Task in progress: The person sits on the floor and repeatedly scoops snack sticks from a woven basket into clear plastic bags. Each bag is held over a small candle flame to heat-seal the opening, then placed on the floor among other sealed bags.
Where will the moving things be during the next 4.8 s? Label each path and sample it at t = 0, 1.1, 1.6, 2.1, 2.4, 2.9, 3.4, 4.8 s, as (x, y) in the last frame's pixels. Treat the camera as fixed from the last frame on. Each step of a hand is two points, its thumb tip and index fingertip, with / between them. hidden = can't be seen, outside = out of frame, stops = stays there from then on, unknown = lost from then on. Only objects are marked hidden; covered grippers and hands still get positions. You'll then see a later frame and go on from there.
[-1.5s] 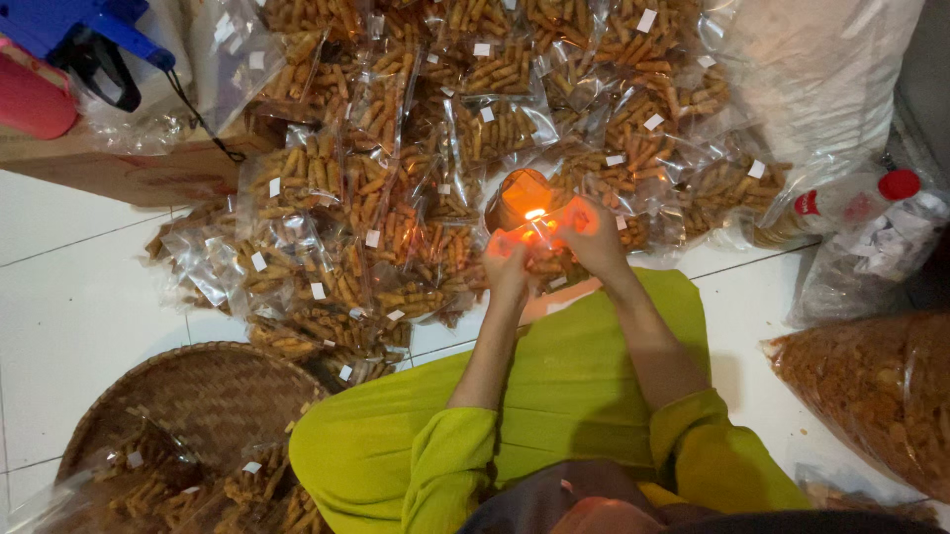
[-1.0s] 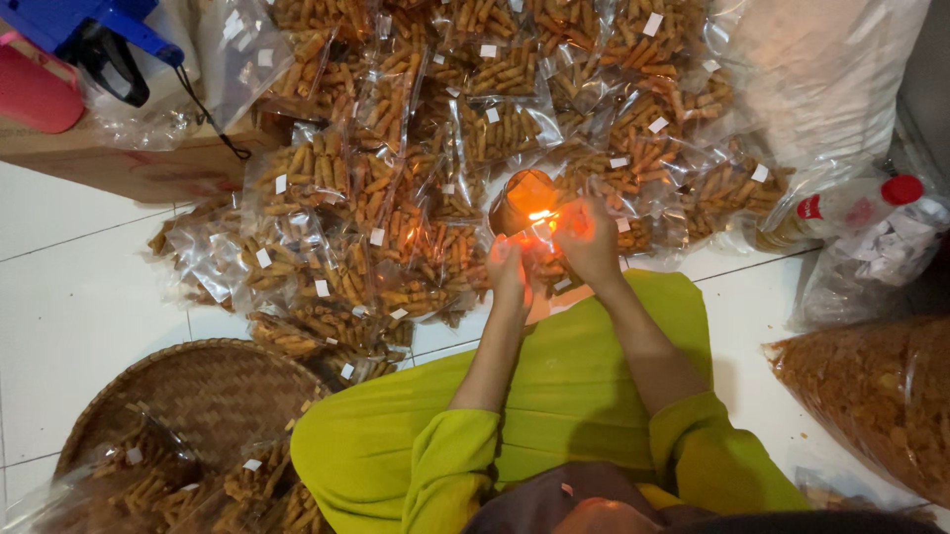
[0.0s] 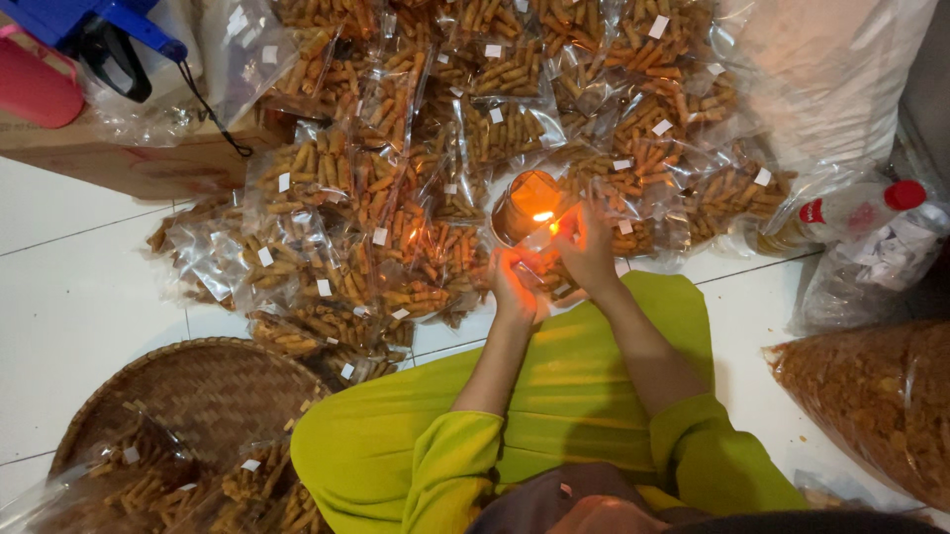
clear plastic bag of snack sticks: (555, 276) (546, 283) (519, 296) (429, 297) stops
clear plastic bag of snack sticks: (254, 475) (254, 475) (254, 475) (250, 487) (247, 494) (243, 507) (203, 531) (487, 373)
left hand: (515, 256)/(515, 256) (515, 267)/(517, 268) (495, 288)/(499, 283) (238, 430)/(219, 426) (245, 466)/(214, 475) (216, 515)/outside outside/(220, 529) (423, 352)/(453, 346)
right hand: (560, 236)/(569, 227) (571, 291)/(555, 271) (538, 325)/(531, 296) (539, 269)/(543, 229) (461, 395)/(454, 383) (453, 415)/(446, 405) (447, 436)/(416, 389) (518, 306)/(520, 330)

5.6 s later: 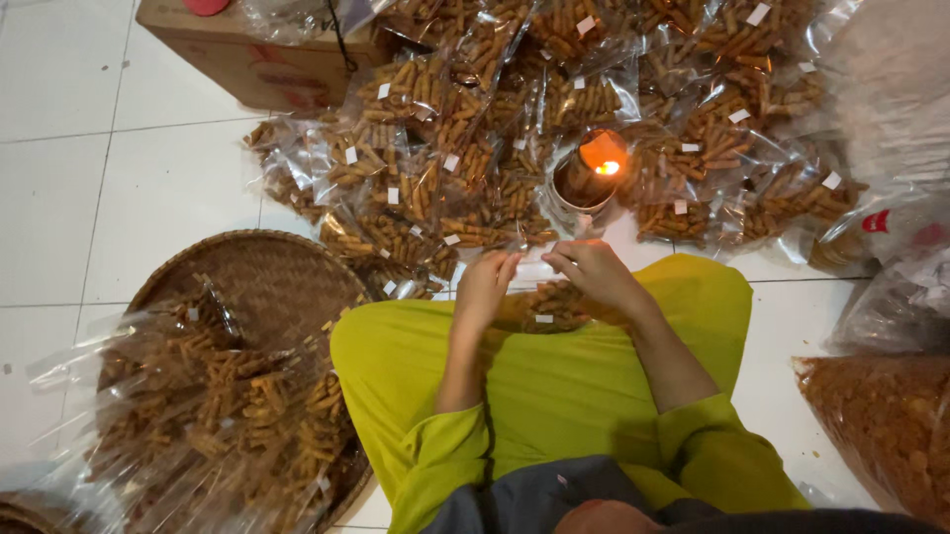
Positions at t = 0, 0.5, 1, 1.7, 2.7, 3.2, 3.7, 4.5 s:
clear plastic bag of snack sticks: (552, 304) (612, 243) (607, 219) (612, 212) (628, 211) (634, 211) (628, 211) (614, 223)
left hand: (517, 255)/(512, 268) (609, 220)/(608, 221) (596, 191)/(582, 192) (595, 183)/(585, 182) (610, 184)/(600, 178) (619, 181)/(606, 179) (611, 190)/(602, 187) (607, 207)/(597, 206)
right hand: (548, 260)/(554, 263) (632, 203)/(633, 220) (627, 188)/(624, 191) (627, 180)/(628, 178) (660, 192)/(665, 195) (669, 202)/(671, 203) (655, 205)/(653, 198) (629, 202)/(627, 202)

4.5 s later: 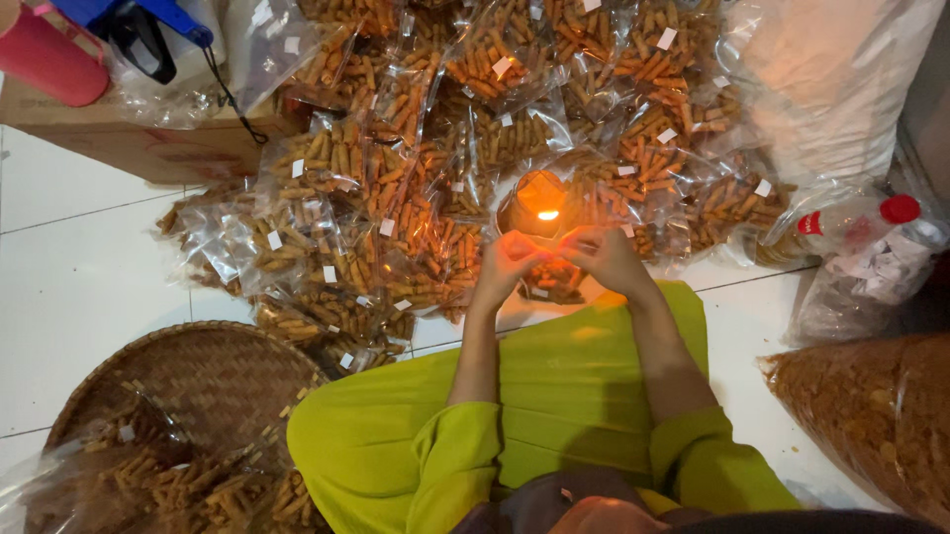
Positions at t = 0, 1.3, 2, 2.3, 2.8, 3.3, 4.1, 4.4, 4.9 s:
clear plastic bag of snack sticks: (552, 277) (557, 268) (560, 269) (560, 269) (551, 265) (547, 270) (421, 307) (430, 294) (430, 294)
left hand: (544, 254)/(534, 253) (523, 243)/(521, 242) (523, 253)/(521, 253) (521, 254)/(521, 256) (514, 248)/(515, 257) (513, 258)/(516, 267) (371, 314)/(365, 310) (249, 415)/(228, 423) outside
right hand: (564, 253)/(562, 251) (565, 229)/(573, 219) (564, 230)/(572, 218) (565, 233)/(573, 224) (579, 246)/(570, 234) (596, 247)/(645, 191) (521, 333)/(512, 319) (520, 367)/(502, 354) (493, 370)/(492, 359)

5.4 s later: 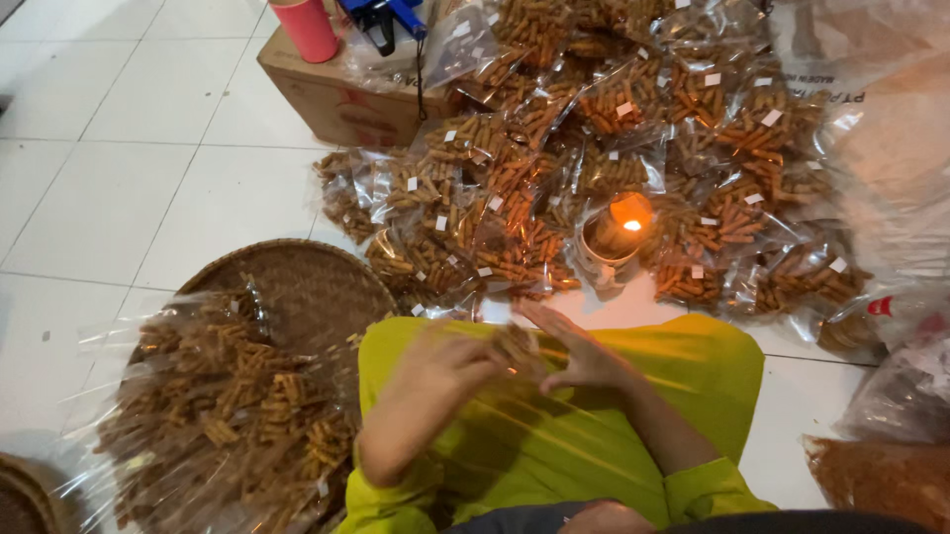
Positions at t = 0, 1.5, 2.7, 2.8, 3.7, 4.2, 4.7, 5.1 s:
clear plastic bag of snack sticks: (512, 350) (577, 328) (573, 347) (572, 348) (637, 312) (638, 293) (617, 280) (620, 275)
left hand: (478, 386)/(503, 366) (560, 266)/(570, 282) (554, 295)/(561, 300) (554, 296)/(559, 301) (623, 276)/(625, 283) (633, 242)/(621, 252) (625, 239)/(618, 238) (619, 238)/(611, 237)
right hand: (540, 392)/(524, 307) (619, 279)/(613, 296) (583, 285)/(598, 302) (583, 287)/(597, 305) (644, 269)/(637, 274) (653, 243)/(651, 248) (651, 246)/(648, 241) (651, 238)/(647, 239)

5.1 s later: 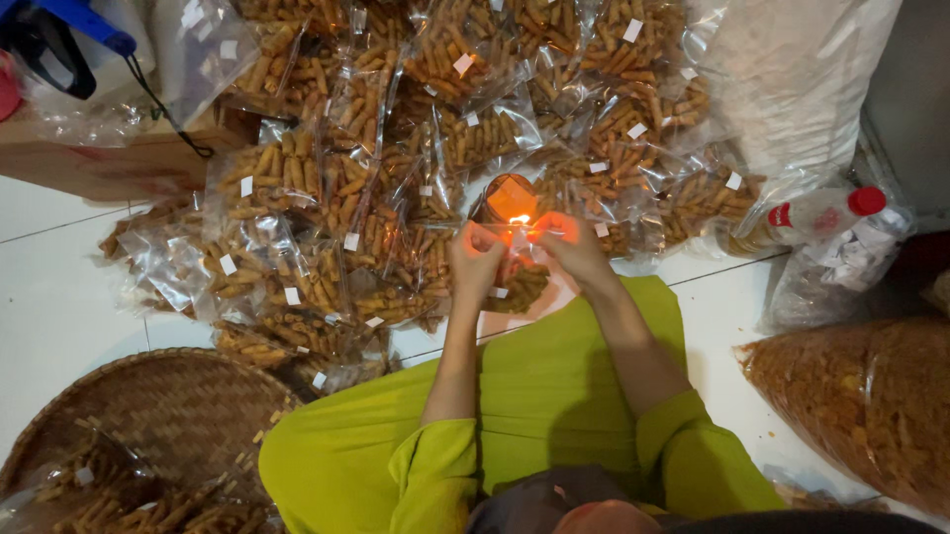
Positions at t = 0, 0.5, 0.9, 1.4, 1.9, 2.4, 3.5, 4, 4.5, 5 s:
clear plastic bag of snack sticks: (517, 283) (528, 283) (536, 283) (543, 280) (541, 281) (548, 286) (539, 275) (530, 273) stops
left hand: (502, 241)/(493, 243) (506, 243)/(494, 243) (519, 244)/(505, 242) (523, 247)/(508, 242) (523, 245)/(510, 245) (527, 259)/(522, 258) (519, 252)/(510, 257) (507, 251)/(503, 254) stops
right hand: (536, 236)/(532, 236) (546, 237)/(547, 240) (560, 246)/(564, 248) (573, 250)/(573, 249) (574, 253)/(579, 255) (563, 277)/(541, 240) (547, 246)/(554, 240) (544, 244)/(557, 234) stops

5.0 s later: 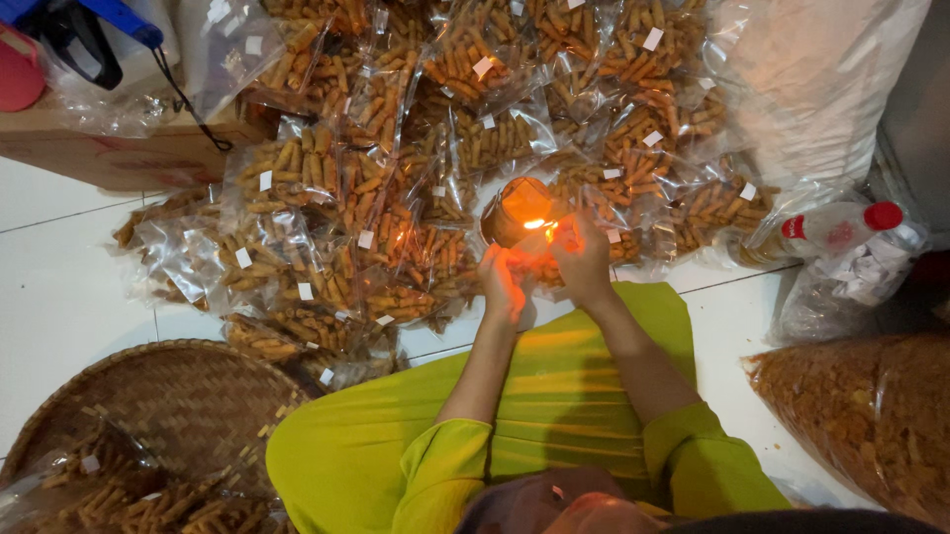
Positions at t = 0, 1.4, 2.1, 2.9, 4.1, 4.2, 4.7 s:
clear plastic bag of snack sticks: (540, 268) (517, 275) (507, 297) (406, 341) (380, 430) stops
left hand: (509, 252)/(507, 260) (481, 252)/(472, 266) (475, 272)/(470, 283) (470, 281)/(463, 297) outside outside outside
right hand: (557, 243)/(562, 230) (557, 253)/(561, 226) (540, 295)/(536, 274) (522, 318)/(515, 290) (475, 375)/(477, 367) (472, 380)/(474, 373) (448, 448)/(428, 389)

